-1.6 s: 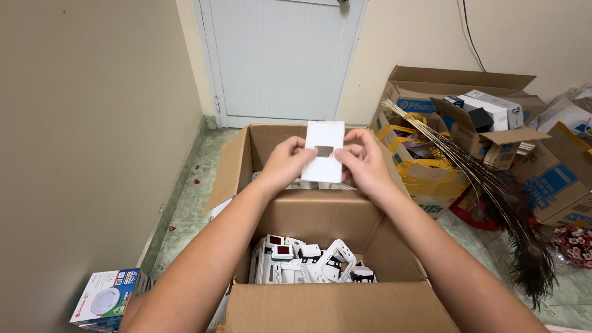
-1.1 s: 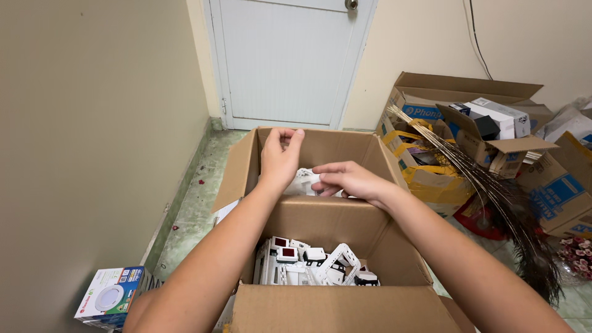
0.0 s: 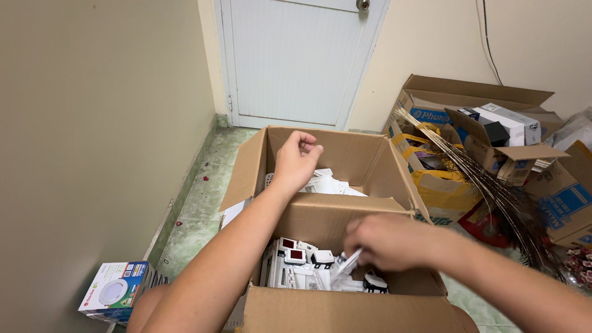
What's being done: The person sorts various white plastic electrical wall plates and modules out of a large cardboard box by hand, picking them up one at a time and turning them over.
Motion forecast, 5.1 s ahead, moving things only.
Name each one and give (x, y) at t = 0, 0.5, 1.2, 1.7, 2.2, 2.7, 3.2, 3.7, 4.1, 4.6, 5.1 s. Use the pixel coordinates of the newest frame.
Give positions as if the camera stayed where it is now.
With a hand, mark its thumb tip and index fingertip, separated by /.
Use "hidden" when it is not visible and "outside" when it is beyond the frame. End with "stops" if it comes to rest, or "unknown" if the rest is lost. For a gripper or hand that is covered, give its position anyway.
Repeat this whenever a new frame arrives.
white rounded mounting frame with large opening: (347, 266) (340, 154) (342, 152) (343, 154) (345, 147) (346, 146) (342, 151) (352, 159) (345, 153) (340, 153) (343, 150)
left hand: (319, 148)/(315, 143) (326, 140)/(328, 156) (331, 157)/(334, 147) (327, 158)/(334, 147) (330, 153)/(333, 143) (325, 136)/(335, 144) (326, 155)/(324, 141) (352, 174)/(352, 147) (343, 161)/(337, 144) (331, 158)/(332, 145) (331, 155)/(330, 144)
right hand: (360, 263)/(351, 262) (364, 160)/(347, 146) (353, 158)/(354, 146) (353, 161)/(354, 149) (362, 158)/(359, 144) (358, 153)/(357, 145) (351, 159)/(356, 147) (350, 169)/(353, 154) (351, 162)/(360, 146) (347, 162)/(351, 146) (354, 155)/(355, 147)

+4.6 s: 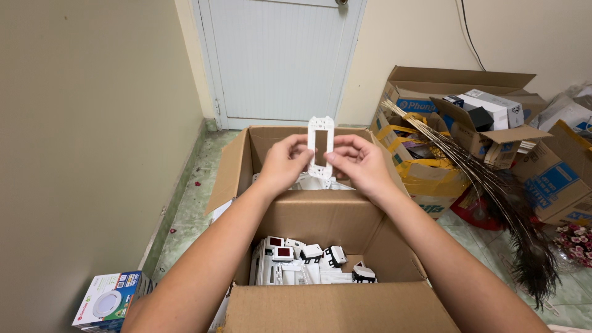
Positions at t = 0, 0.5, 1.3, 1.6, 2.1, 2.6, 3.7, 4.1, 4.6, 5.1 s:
left hand: (313, 153)/(313, 140) (313, 151)/(312, 139) (313, 153)/(307, 140) (314, 151)/(312, 135) (315, 154)/(318, 145) (312, 148)/(312, 137) (322, 151)/(319, 135) (330, 160)/(324, 139) (316, 153)/(312, 140) (316, 153)/(315, 141)
right hand: (327, 156)/(331, 140) (334, 148)/(336, 140) (335, 155)/(339, 144) (334, 153)/(338, 137) (336, 154)/(338, 139) (341, 156)/(339, 135) (331, 158)/(338, 144) (332, 160)/(339, 141) (334, 154)/(334, 140) (327, 160)/(329, 148)

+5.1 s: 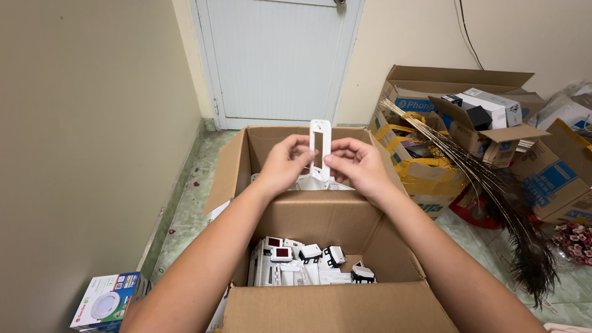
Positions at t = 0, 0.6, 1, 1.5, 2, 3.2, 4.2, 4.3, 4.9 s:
right hand: (325, 160)/(327, 148) (343, 145)/(336, 144) (335, 154)/(338, 144) (334, 154)/(336, 141) (337, 150)/(342, 137) (330, 155)/(334, 142) (332, 154)/(334, 139) (325, 159)/(330, 141) (335, 149)/(335, 144)

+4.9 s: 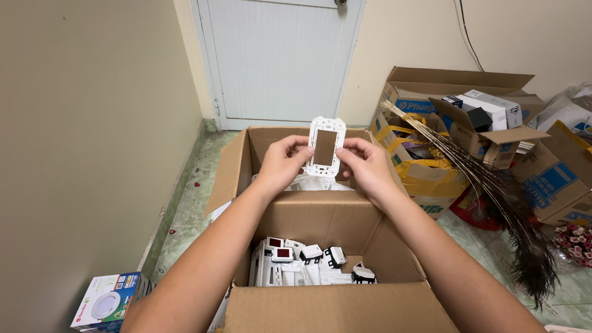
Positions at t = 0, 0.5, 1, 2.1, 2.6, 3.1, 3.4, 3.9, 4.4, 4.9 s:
left hand: (313, 149)/(313, 142) (312, 151)/(311, 143) (311, 152)/(312, 140) (306, 136)/(314, 139) (314, 150)/(306, 135) (329, 164)/(323, 143) (318, 156)/(313, 141) (313, 150)/(312, 144) (312, 145)/(317, 141) (312, 154)/(312, 145)
right hand: (336, 150)/(336, 144) (338, 153)/(335, 146) (336, 152)/(337, 142) (338, 150)/(336, 140) (331, 157)/(337, 143) (332, 163)/(341, 144) (332, 154)/(332, 144) (332, 153)/(333, 147) (349, 144)/(337, 142) (336, 156)/(336, 143)

